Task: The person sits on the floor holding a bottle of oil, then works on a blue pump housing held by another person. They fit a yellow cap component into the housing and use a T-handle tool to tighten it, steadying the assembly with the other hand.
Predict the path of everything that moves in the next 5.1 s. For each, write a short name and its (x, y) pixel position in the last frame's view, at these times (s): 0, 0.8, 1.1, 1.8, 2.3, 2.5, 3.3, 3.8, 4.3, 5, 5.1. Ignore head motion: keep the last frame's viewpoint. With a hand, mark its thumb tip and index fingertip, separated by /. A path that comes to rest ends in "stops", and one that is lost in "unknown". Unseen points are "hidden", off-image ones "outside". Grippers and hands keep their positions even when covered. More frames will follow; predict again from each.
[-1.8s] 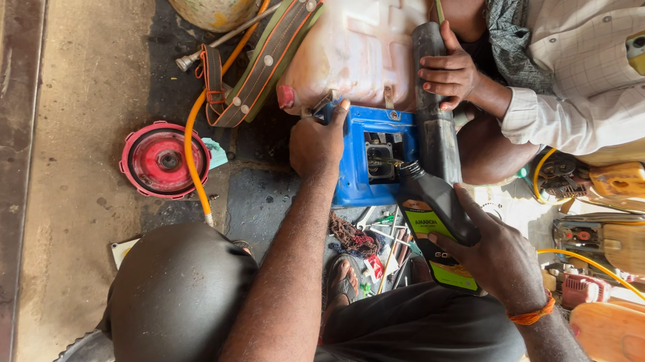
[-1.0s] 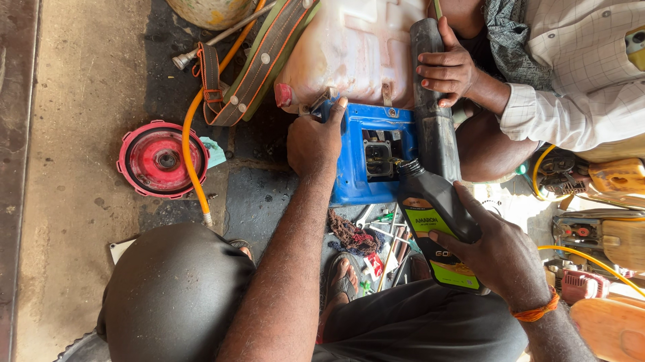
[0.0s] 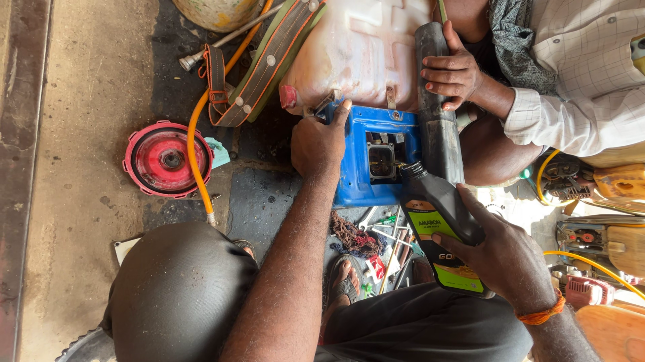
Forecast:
black oil bottle with green label: (443, 228) (428, 219) (443, 218) (459, 225) (452, 226) (449, 226) (445, 226) stops
left hand: (352, 102)/(331, 133) (336, 97)/(318, 119) (382, 65)/(347, 79) (348, 2)/(335, 35) (377, 38)/(353, 59) (378, 36)/(354, 57) (378, 38)/(352, 58) (378, 39)/(352, 58) (376, 39)/(352, 60) (380, 35)/(355, 56) (382, 35)/(356, 56)
right hand: (431, 240)/(460, 186) (418, 238)/(463, 192) (435, 235)/(486, 200) (452, 244)/(484, 219) (445, 245)/(477, 220) (442, 245)/(475, 221) stops

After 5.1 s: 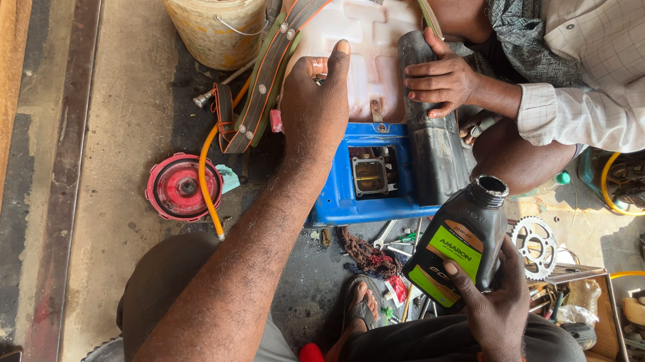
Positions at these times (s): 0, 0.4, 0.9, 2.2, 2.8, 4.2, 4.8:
left hand: (346, 47)/(334, 71) (346, 46)/(334, 71) (347, 45)/(334, 68) (333, 30)/(328, 59) (344, 33)/(337, 60) (344, 44)/(335, 70) (345, 44)/(336, 68)
right hand: (449, 266)/(496, 235) (450, 266)/(495, 235) (447, 266)/(493, 234) (457, 261)/(509, 212) (459, 258)/(515, 212) (456, 258)/(510, 211) (456, 258)/(506, 210)

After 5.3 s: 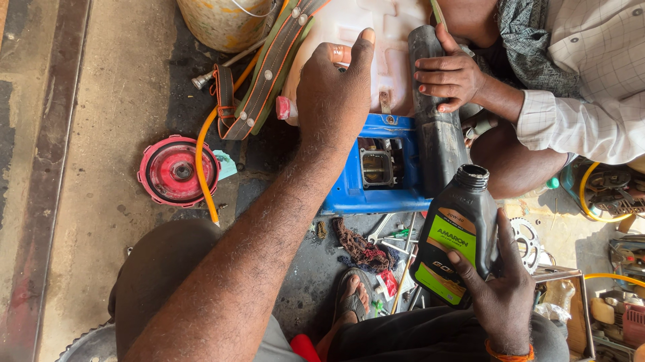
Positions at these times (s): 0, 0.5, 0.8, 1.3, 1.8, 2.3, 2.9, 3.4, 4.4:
black oil bottle with green label: (456, 236) (451, 236) (450, 236) (442, 239) (442, 235) (445, 235) (448, 238) (450, 237) (434, 225)
left hand: (370, 37)/(353, 62) (370, 35)/(354, 60) (370, 33)/(354, 58) (377, 36)/(363, 62) (374, 20)/(356, 51) (377, 23)/(359, 48) (380, 21)/(356, 48) (380, 21)/(356, 52) (390, 96)/(381, 103)
right hand: (453, 256)/(502, 212) (448, 255)/(497, 210) (448, 254)/(497, 209) (437, 259)/(478, 202) (436, 249)/(465, 190) (437, 247)/(463, 188) (439, 247)/(463, 188) (441, 247)/(463, 188) (433, 245)/(476, 195)

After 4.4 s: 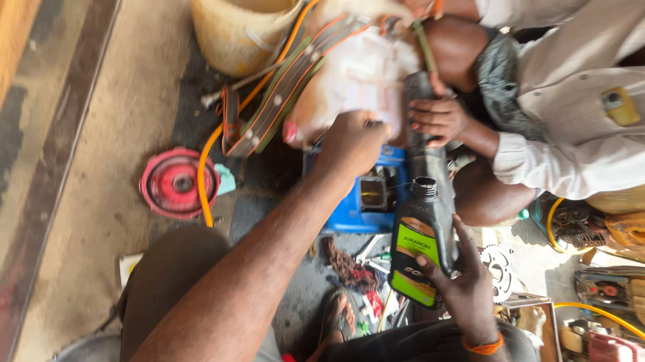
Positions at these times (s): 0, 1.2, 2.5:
black oil bottle with green label: (420, 243) (428, 273) (425, 274)
black bottle cap: (374, 126) (435, 226) (432, 235)
left hand: (386, 126)/(378, 131) (425, 254)/(444, 218) (421, 258)/(448, 242)
right hand: (419, 261)/(457, 218) (428, 301)/(459, 243) (419, 299)/(456, 240)

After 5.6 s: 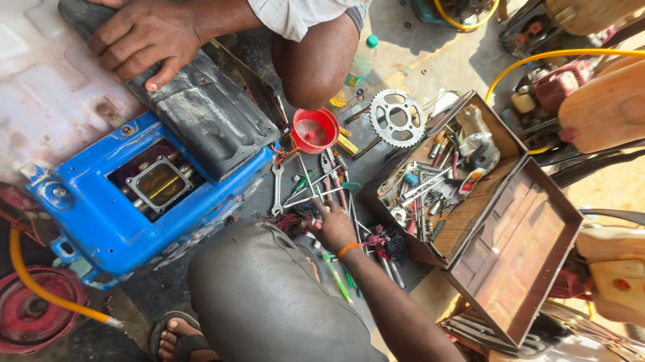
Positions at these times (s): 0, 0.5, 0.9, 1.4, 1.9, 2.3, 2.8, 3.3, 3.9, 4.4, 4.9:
white square plate with yellow cap: hidden hidden hidden hidden hidden hidden outside outside outside outside (132, 297)
red and pink rag: (385, 242) (391, 246) (425, 222) (408, 200) (383, 169) (394, 158) hidden hidden (320, 241) stops
right hand: (297, 220)/(310, 191) (382, 243)/(389, 235) (429, 198)/(427, 180) (402, 180)/(392, 168) (396, 176)/(382, 163) (383, 177)/(382, 152) outside unknown

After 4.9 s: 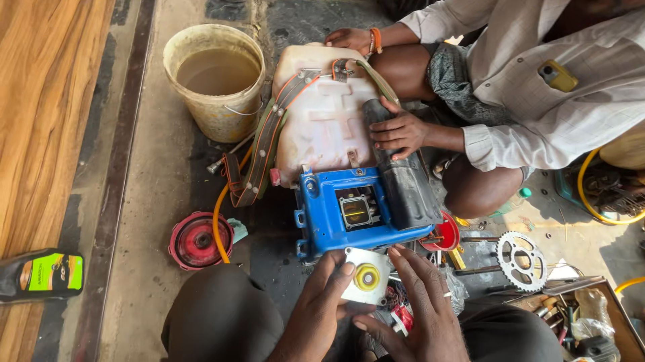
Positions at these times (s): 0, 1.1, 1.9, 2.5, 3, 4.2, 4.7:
white square plate with yellow cap: (366, 277) (373, 207) (359, 213) stops
left hand: (341, 272)/(353, 255) (266, 113)/(269, 112) (298, 127)/(307, 136) (158, 216)/(156, 217) (182, 248)/(192, 260) (237, 264)/(237, 249) (238, 254)/(240, 240)
right hand: (360, 322)/(396, 254) (363, 218)/(382, 198) (351, 221)/(364, 204) (355, 166)/(339, 151) (348, 170)/(329, 149) (342, 183)/(310, 138) (355, 172)/(329, 140)

